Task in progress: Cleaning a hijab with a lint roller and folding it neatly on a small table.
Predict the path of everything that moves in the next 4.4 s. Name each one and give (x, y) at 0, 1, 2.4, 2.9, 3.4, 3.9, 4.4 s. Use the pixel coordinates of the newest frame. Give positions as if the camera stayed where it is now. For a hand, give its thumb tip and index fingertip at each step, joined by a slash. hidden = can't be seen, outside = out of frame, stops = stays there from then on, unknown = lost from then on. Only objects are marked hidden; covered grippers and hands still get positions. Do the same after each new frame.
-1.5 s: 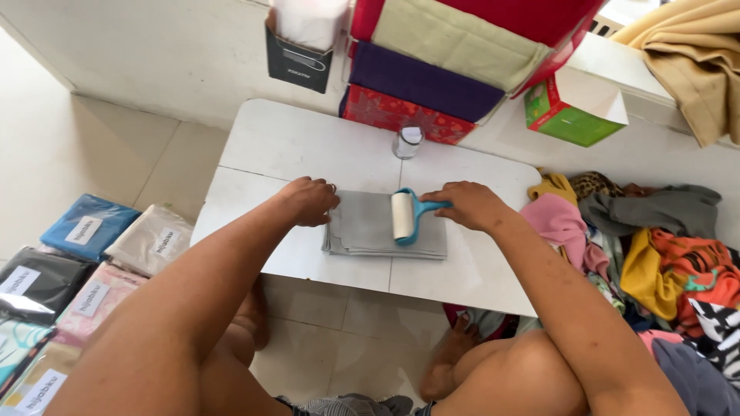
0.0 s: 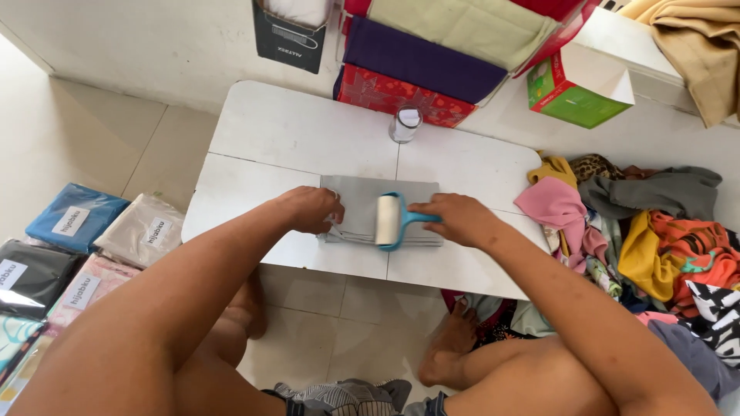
blue lint roller: (399, 220) (422, 217) (442, 187) (452, 212) (386, 213) (393, 189) (347, 191)
left hand: (326, 225)/(338, 223) (344, 203)/(331, 194) (337, 227)/(349, 201) (330, 219)/(340, 206) (316, 199)/(326, 186) (315, 194)/(326, 181) (314, 190)/(329, 173)
right hand: (427, 226)/(410, 209) (451, 224)/(435, 208) (464, 198)/(467, 190) (476, 219)/(462, 207) (408, 214)/(394, 203) (417, 190)/(402, 178) (373, 191)/(355, 179)

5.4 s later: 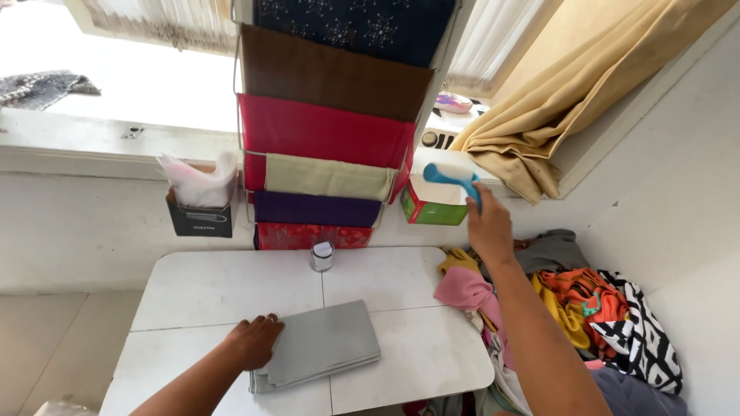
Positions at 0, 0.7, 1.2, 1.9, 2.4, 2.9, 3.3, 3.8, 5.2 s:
blue lint roller: (452, 178) (450, 210) (450, 210) (450, 210) (450, 210) (450, 210) (450, 210) (450, 210) (356, 345)
grey folded hijab: (316, 344) (321, 343) (318, 354) (339, 360) (318, 365) (310, 366) (308, 368) (308, 369) (329, 367)
left hand: (261, 346)/(282, 325) (263, 359)/(272, 336) (310, 375)/(298, 345) (358, 329)/(334, 312) (286, 338)/(290, 343) (289, 359)/(270, 341) (283, 362)/(272, 339) (308, 376)/(294, 343) (342, 401)/(300, 357)
right hand: (468, 199)/(470, 186) (379, 286)/(400, 280) (365, 336)/(372, 335) (381, 333)/(384, 332) (309, 357)/(312, 347) (312, 360)/(310, 341) (302, 376)/(301, 346) (305, 380)/(315, 337) (381, 341)/(369, 329)

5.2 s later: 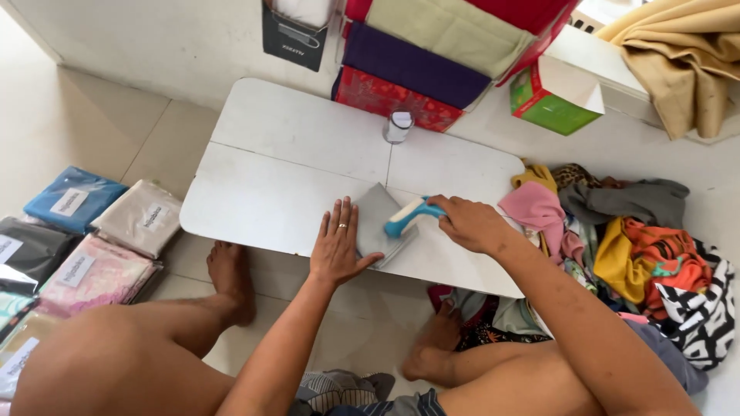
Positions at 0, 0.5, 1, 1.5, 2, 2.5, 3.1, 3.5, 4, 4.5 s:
blue lint roller: (413, 214) (400, 209) (414, 216) (435, 215) (445, 194) (447, 172) (425, 173) (434, 197) (426, 205) (420, 190)
grey folded hijab: (380, 225) (381, 225) (381, 222) (381, 224) (385, 219) (386, 221) (386, 219) (401, 217) (407, 227) (404, 227)
left hand: (386, 256)/(355, 208) (388, 256)/(354, 207) (389, 255)/(355, 207) (378, 262)/(376, 223) (371, 253)/(381, 237) (374, 252)/(383, 237) (374, 251)/(384, 234) (420, 242)/(408, 228) (400, 250)/(384, 209) (400, 256)/(383, 208)
right hand: (441, 217)/(430, 203) (424, 202)/(413, 190) (435, 205)/(423, 196) (462, 220)/(453, 208) (471, 201)/(463, 188) (471, 178)/(461, 163) (454, 181)/(445, 165) (456, 209)/(452, 193) (450, 220)/(446, 204) (444, 210)/(438, 193)

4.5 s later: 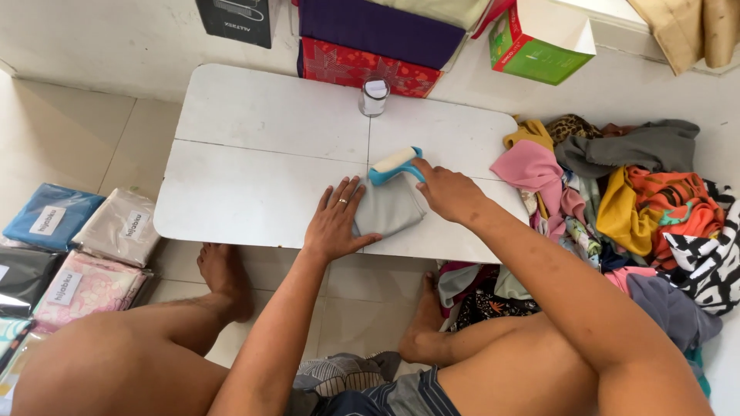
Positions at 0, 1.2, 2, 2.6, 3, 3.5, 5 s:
blue lint roller: (398, 166) (445, 185) (407, 175) (396, 157) (423, 184) (434, 170) (471, 163)
grey folded hijab: (386, 208) (390, 214) (394, 199) (392, 199) (391, 199) (406, 192) (404, 201)
left hand: (384, 239)/(363, 189) (376, 197)/(355, 187) (389, 216)/(369, 181) (390, 220)/(368, 180) (390, 220)/(365, 183) (416, 225)/(396, 191) (399, 202)/(371, 171)
right hand: (425, 185)/(418, 168) (472, 192)/(465, 179) (430, 189)/(426, 171) (423, 178)/(418, 162) (450, 186)/(447, 173) (461, 186)/(457, 172) (499, 175)/(491, 159)

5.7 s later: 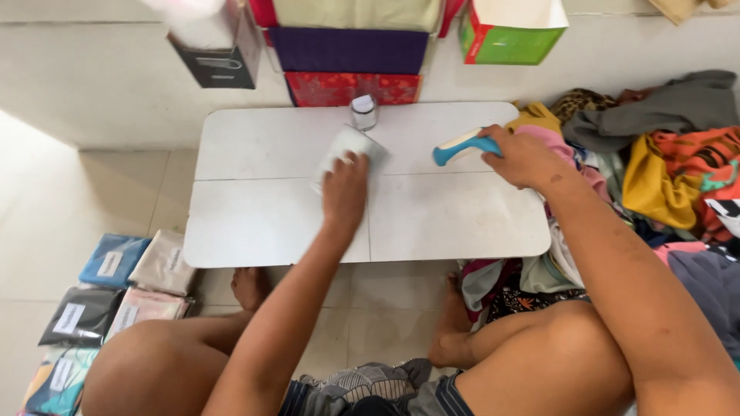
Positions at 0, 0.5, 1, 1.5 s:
blue lint roller: (462, 146) (403, 170) (364, 169) (365, 181)
grey folded hijab: (350, 159) (372, 211) (369, 216) (369, 218)
left hand: (358, 180)/(358, 164) (372, 218)/(355, 194) (377, 240)/(342, 194) (378, 240)/(335, 190)
right hand: (488, 159)/(483, 141) (427, 185)/(422, 166) (392, 178)/(384, 164) (390, 184)/(384, 175)

